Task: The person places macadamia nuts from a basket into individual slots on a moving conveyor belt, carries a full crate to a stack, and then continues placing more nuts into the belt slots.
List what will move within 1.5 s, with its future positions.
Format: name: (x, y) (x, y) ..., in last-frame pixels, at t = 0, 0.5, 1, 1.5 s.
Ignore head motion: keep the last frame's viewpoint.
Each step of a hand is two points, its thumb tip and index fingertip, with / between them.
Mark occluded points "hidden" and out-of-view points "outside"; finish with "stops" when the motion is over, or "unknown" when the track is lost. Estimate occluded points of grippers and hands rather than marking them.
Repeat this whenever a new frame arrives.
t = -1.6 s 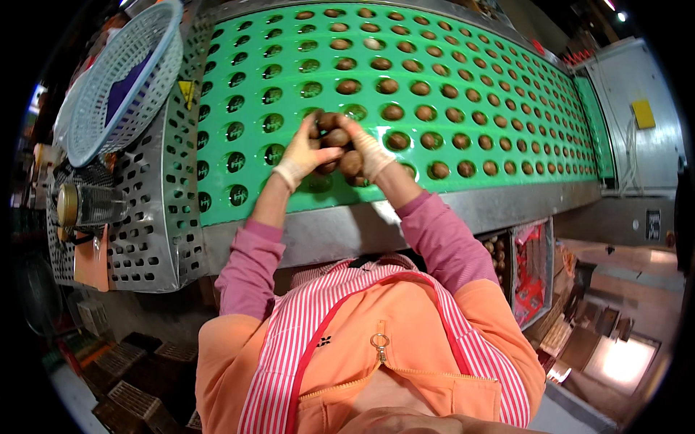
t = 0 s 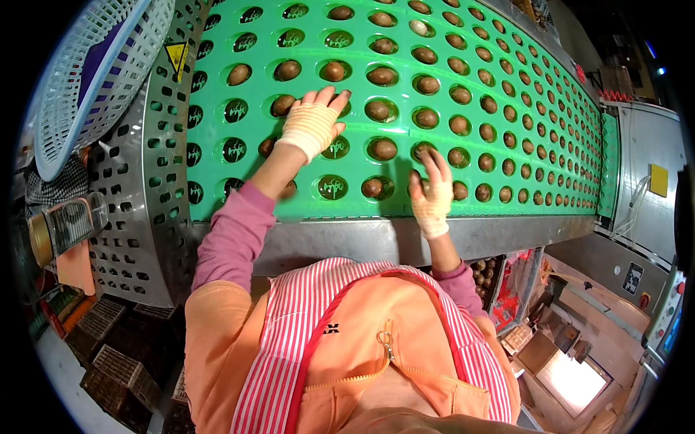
left hand: (338, 126)/(342, 96) (290, 152)/(296, 128) (303, 159)/(304, 131) (327, 184)/(328, 161)
right hand: (416, 174)/(423, 154) (440, 214)/(451, 202) stops

